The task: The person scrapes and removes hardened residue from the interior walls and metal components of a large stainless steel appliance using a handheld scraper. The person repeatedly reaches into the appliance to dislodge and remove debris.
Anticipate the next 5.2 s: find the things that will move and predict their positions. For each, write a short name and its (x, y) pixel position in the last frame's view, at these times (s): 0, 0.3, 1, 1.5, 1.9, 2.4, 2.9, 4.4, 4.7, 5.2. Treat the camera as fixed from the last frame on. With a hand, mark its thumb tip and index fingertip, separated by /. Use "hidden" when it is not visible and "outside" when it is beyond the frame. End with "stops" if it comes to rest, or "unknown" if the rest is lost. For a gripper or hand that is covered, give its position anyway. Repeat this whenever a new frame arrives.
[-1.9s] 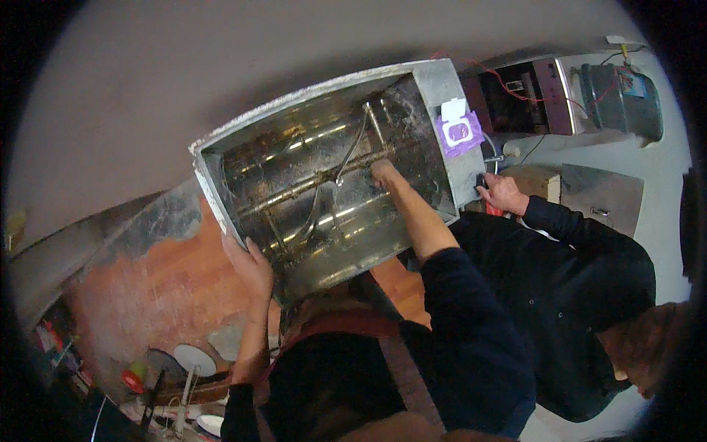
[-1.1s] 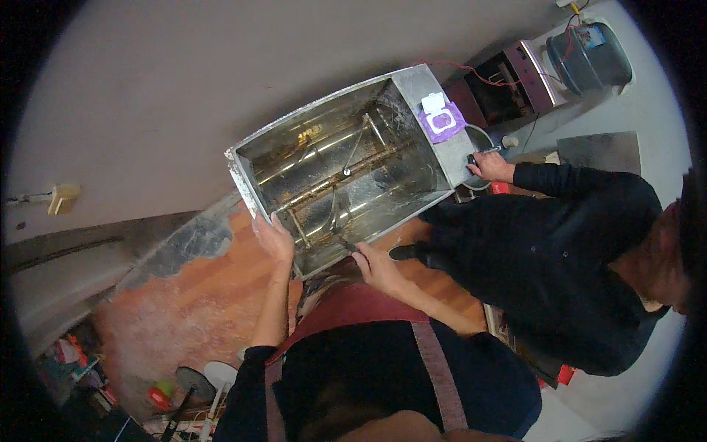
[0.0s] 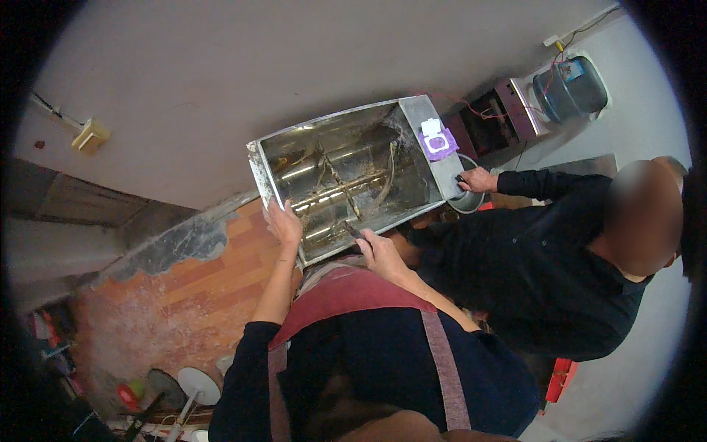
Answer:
small metal hand scraper: (352, 230) (348, 232) (355, 207) (348, 193) (349, 196) (350, 194) (347, 194) (345, 197) (344, 197) (352, 191)
left hand: (286, 202)/(271, 198) (286, 201)/(270, 197) (284, 209)/(270, 203) (281, 218)/(266, 209) stops
right hand: (357, 241)/(360, 237) (354, 244)/(356, 238) (362, 204)/(366, 206) (359, 198)/(358, 197) (353, 200)/(355, 198) (352, 199)/(354, 196) (352, 201)/(355, 198) (347, 200)/(351, 197) (342, 199)/(348, 197) (355, 197)/(356, 193)

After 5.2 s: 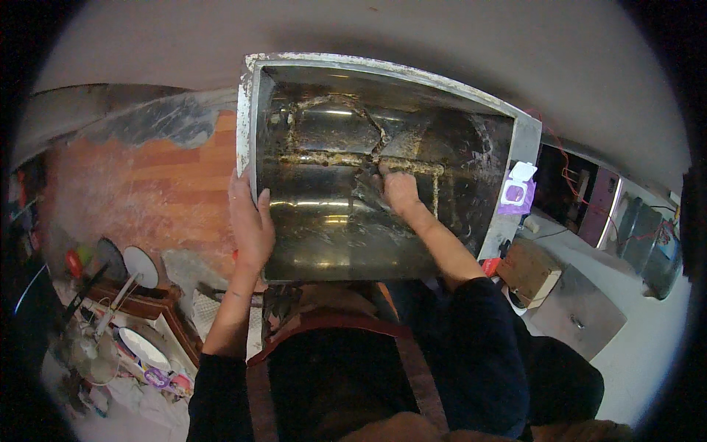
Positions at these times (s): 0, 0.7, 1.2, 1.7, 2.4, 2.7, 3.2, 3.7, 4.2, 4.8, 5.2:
small metal hand scraper: (379, 168) (373, 179) (364, 169) (374, 174) (356, 174) (349, 179) (358, 178) (346, 167) (358, 169) (356, 168) (363, 181)
left hand: (261, 192)/(245, 169) (263, 193)/(248, 169) (266, 195)/(251, 167) (268, 199)/(253, 168) (270, 194)/(254, 164) (268, 195)/(253, 166) (270, 197)/(253, 166) (274, 196)/(259, 167) (276, 194)/(260, 167) (274, 197)/(259, 169) (271, 197)/(256, 171)
right hand: (378, 179)/(382, 173) (371, 180)/(380, 179) (361, 174)/(373, 173) (373, 178)/(381, 178) (355, 178)/(365, 182) (353, 185)/(362, 184) (357, 186)/(361, 183) (346, 180)/(352, 182) (346, 182)/(350, 181) (349, 178)/(358, 181) (353, 176)/(356, 183)

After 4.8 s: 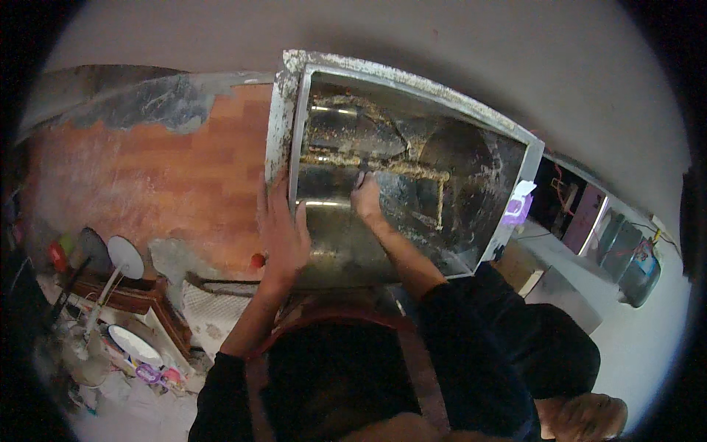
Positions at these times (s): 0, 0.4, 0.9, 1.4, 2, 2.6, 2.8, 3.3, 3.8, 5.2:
small metal hand scraper: (365, 168) (372, 181) (354, 167) (379, 170) (359, 166) (370, 169) (367, 162) (369, 174) (372, 170) (328, 169)
right hand: (358, 178)/(365, 180) (363, 176)/(364, 183) (353, 173)/(356, 184) (381, 181)/(385, 187) (368, 179)/(367, 182) (372, 173)/(375, 185) (369, 165)/(375, 179) (369, 178)/(375, 188) (360, 180)/(365, 184) (331, 177)/(333, 175)

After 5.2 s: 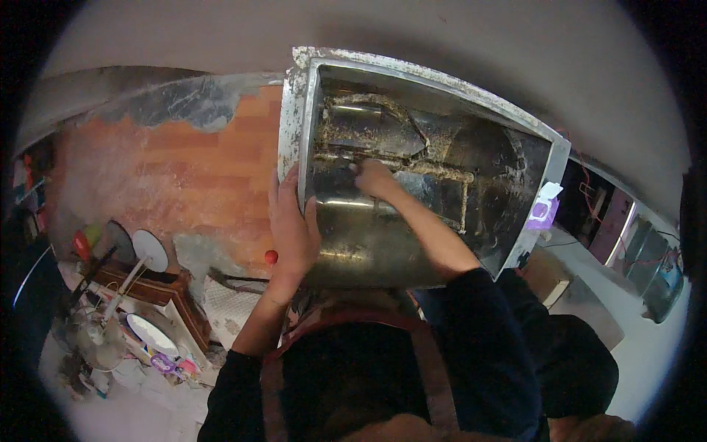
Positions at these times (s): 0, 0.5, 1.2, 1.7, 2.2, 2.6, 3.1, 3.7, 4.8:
small metal hand scraper: (351, 167) (347, 150) (328, 151) (327, 128) (333, 140) (340, 141) (340, 132) (337, 132) (331, 127)
right hand: (355, 175)/(357, 174) (356, 160)/(363, 166) (329, 158)/(335, 165) (324, 137)/(327, 138) (329, 143)/(335, 144) (340, 145)/(345, 144) (338, 149)/(341, 144) (334, 148)/(335, 150) (324, 147)/(324, 146)

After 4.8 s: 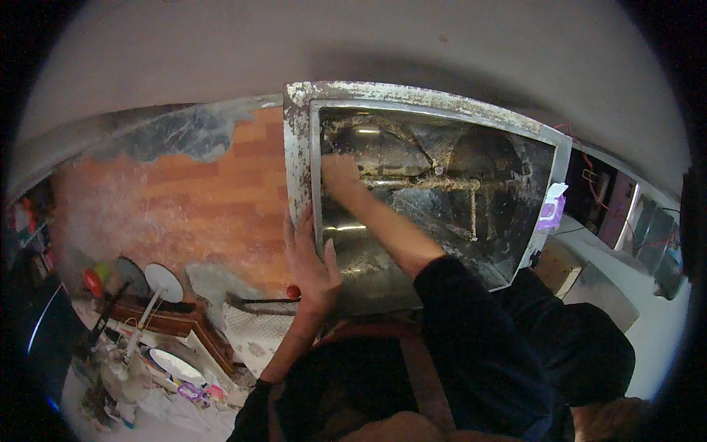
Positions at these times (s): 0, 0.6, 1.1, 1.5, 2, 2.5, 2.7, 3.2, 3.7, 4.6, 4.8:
small metal hand scraper: (330, 151) (334, 156) (330, 136) (327, 153) (430, 144) (430, 149) (430, 133) (437, 144) (446, 162) stops
left hand: (328, 242)/(310, 212) (326, 243)/(308, 213) (325, 241)/(307, 212) (329, 241)/(312, 212) (334, 238)/(316, 209) (336, 239)/(317, 210) (344, 237)/(323, 211) (347, 238)/(325, 210) stops
right hand: (326, 173)/(326, 171) (332, 170)/(332, 170) (323, 160)/(323, 159) (327, 168)/(327, 165) (433, 160)/(433, 153) (441, 168)/(433, 142) (444, 159)/(434, 136) (447, 163)/(438, 144) (452, 180)/(454, 179) (453, 190)/(444, 160) (448, 180)/(442, 156)

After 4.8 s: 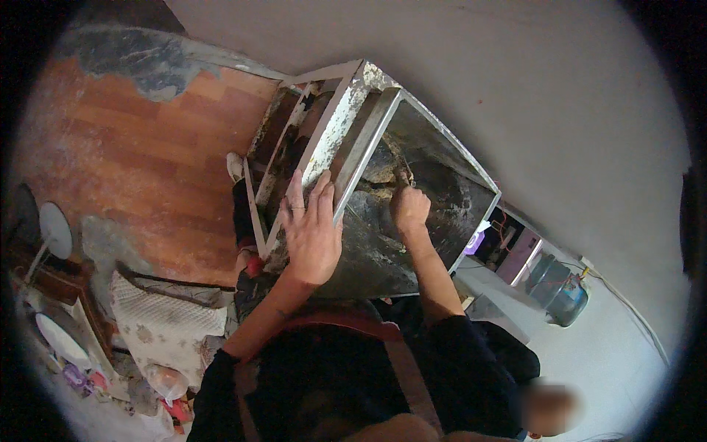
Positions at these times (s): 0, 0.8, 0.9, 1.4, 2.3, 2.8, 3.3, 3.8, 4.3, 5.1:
small metal hand scraper: (403, 179) (415, 184) (409, 180) (406, 175) (408, 178) (388, 194) (414, 186) (412, 173) (411, 175) (413, 167)
left hand: (333, 217)/(326, 183) (327, 216)/(322, 183) (327, 214)/(321, 182) (321, 207)/(318, 175) stops
right hand: (401, 191)/(401, 172) (417, 188)/(417, 181) (415, 189)/(414, 182) (414, 185)/(411, 182) (412, 187)/(413, 180) (389, 198)/(392, 194) (419, 193)/(420, 185) (416, 184)/(417, 176) (415, 187)/(418, 173) (418, 172)/(423, 173)

